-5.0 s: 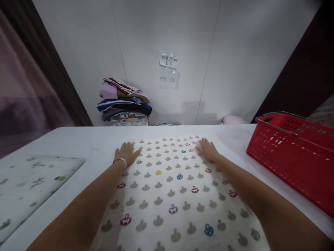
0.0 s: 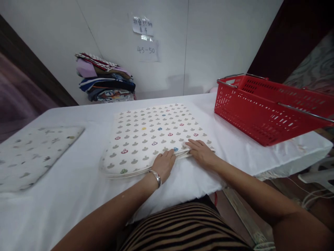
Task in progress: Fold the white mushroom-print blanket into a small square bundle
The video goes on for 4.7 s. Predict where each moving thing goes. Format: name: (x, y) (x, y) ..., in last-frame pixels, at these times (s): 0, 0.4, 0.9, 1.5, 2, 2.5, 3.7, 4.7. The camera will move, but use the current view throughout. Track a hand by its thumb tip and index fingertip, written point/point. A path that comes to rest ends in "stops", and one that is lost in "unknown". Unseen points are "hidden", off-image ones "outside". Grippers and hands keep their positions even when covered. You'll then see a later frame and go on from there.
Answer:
left hand: (168, 161)/(175, 158) (173, 161)/(178, 159) (178, 162)/(180, 162) (175, 164)/(180, 163) (181, 165)/(182, 164) (180, 161)/(183, 159) (176, 164)/(181, 164) (181, 163)/(187, 161)
right hand: (194, 154)/(191, 155) (200, 158)/(194, 159) (199, 159)/(193, 160) (197, 160)/(192, 160) (197, 161)/(193, 162) (196, 161)/(193, 162) (216, 155)/(212, 151) (219, 153)/(213, 149)

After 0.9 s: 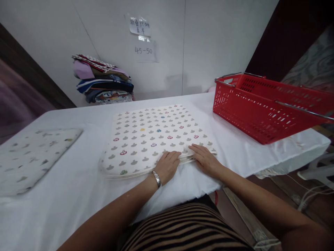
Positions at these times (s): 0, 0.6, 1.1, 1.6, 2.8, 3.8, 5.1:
left hand: (177, 162)/(179, 162) (175, 164)/(180, 163) (180, 165)/(181, 164) (179, 161)/(183, 159) (176, 164)/(181, 164) (181, 163)/(186, 161) (195, 160)/(198, 159)
right hand: (198, 159)/(192, 160) (196, 160)/(191, 159) (197, 161)/(193, 161) (196, 161)/(193, 162) (215, 155)/(211, 150) (219, 152)/(213, 148) (217, 154)/(215, 154)

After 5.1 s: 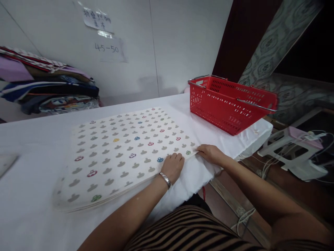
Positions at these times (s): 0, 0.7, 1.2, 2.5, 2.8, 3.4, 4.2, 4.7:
white mushroom-print blanket: (128, 148) (134, 145) (139, 147) (133, 147) (130, 147) (130, 153) (130, 152) (133, 148)
left hand: (180, 163)/(182, 162) (179, 167)/(182, 162) (177, 168)/(178, 166) (106, 199)/(115, 192) (81, 214)/(93, 200) (56, 240)/(72, 233) (64, 148)/(74, 153) (78, 141)/(80, 146)
right hand: (199, 153)/(197, 153) (203, 155)/(199, 156) (203, 153)/(202, 157) (192, 159)/(183, 157) (195, 155)/(187, 154) (200, 158)/(197, 162) (172, 119)/(170, 117) (164, 117)/(162, 116)

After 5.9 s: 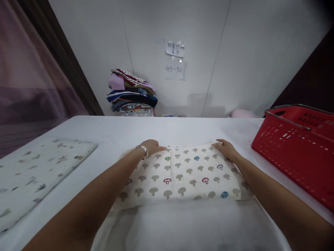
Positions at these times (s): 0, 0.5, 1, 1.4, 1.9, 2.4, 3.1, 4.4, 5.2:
left hand: (166, 148)/(158, 150) (174, 148)/(170, 148) (174, 146)/(171, 148) (173, 145)/(170, 147) (173, 146)/(170, 147) (174, 147)/(171, 147) (140, 149)/(137, 150) (116, 179)/(109, 180) (147, 161)/(141, 152)
right hand: (215, 144)/(216, 141) (218, 150)/(219, 146) (220, 150)/(220, 146) (219, 149)/(220, 146) (209, 154)/(209, 144) (199, 163)/(198, 152) stops

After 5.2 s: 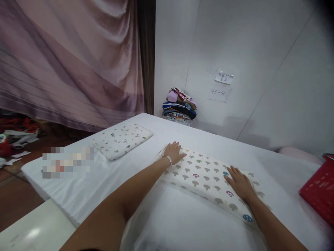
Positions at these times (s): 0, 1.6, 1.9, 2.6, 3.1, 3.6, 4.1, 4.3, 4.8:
left hand: (184, 155)/(179, 148) (183, 163)/(180, 153) (183, 164)/(180, 153) (184, 155)/(182, 147) (184, 156)/(182, 148) (184, 156)/(182, 147) (184, 157)/(183, 149) (189, 174)/(189, 165) (201, 195)/(203, 179)
right hand: (227, 178)/(227, 169) (261, 187)/(260, 194) (258, 182)/(256, 189) (252, 168)/(255, 177) (255, 173)/(256, 180) (253, 172)/(257, 182) (274, 215)/(271, 217) (273, 210)/(271, 209) (275, 217)/(274, 207)

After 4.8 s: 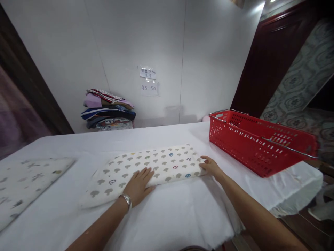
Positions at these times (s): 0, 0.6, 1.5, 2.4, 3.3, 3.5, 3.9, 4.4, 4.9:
white mushroom-print blanket: (150, 167) (152, 168) (151, 169) (155, 169) (158, 170) (158, 169) (155, 171) (155, 170) (151, 170)
left hand: (154, 186)/(154, 172) (148, 168)/(145, 160) (144, 161)/(141, 153) (135, 163)/(131, 156) unknown
right hand: (200, 164)/(199, 158) (195, 155)/(197, 151) (190, 146)/(190, 142) (175, 156)/(176, 149) (176, 157)/(177, 150) (176, 157)/(177, 150) (176, 157)/(177, 150) (174, 156)/(175, 150) (171, 156)/(173, 150)

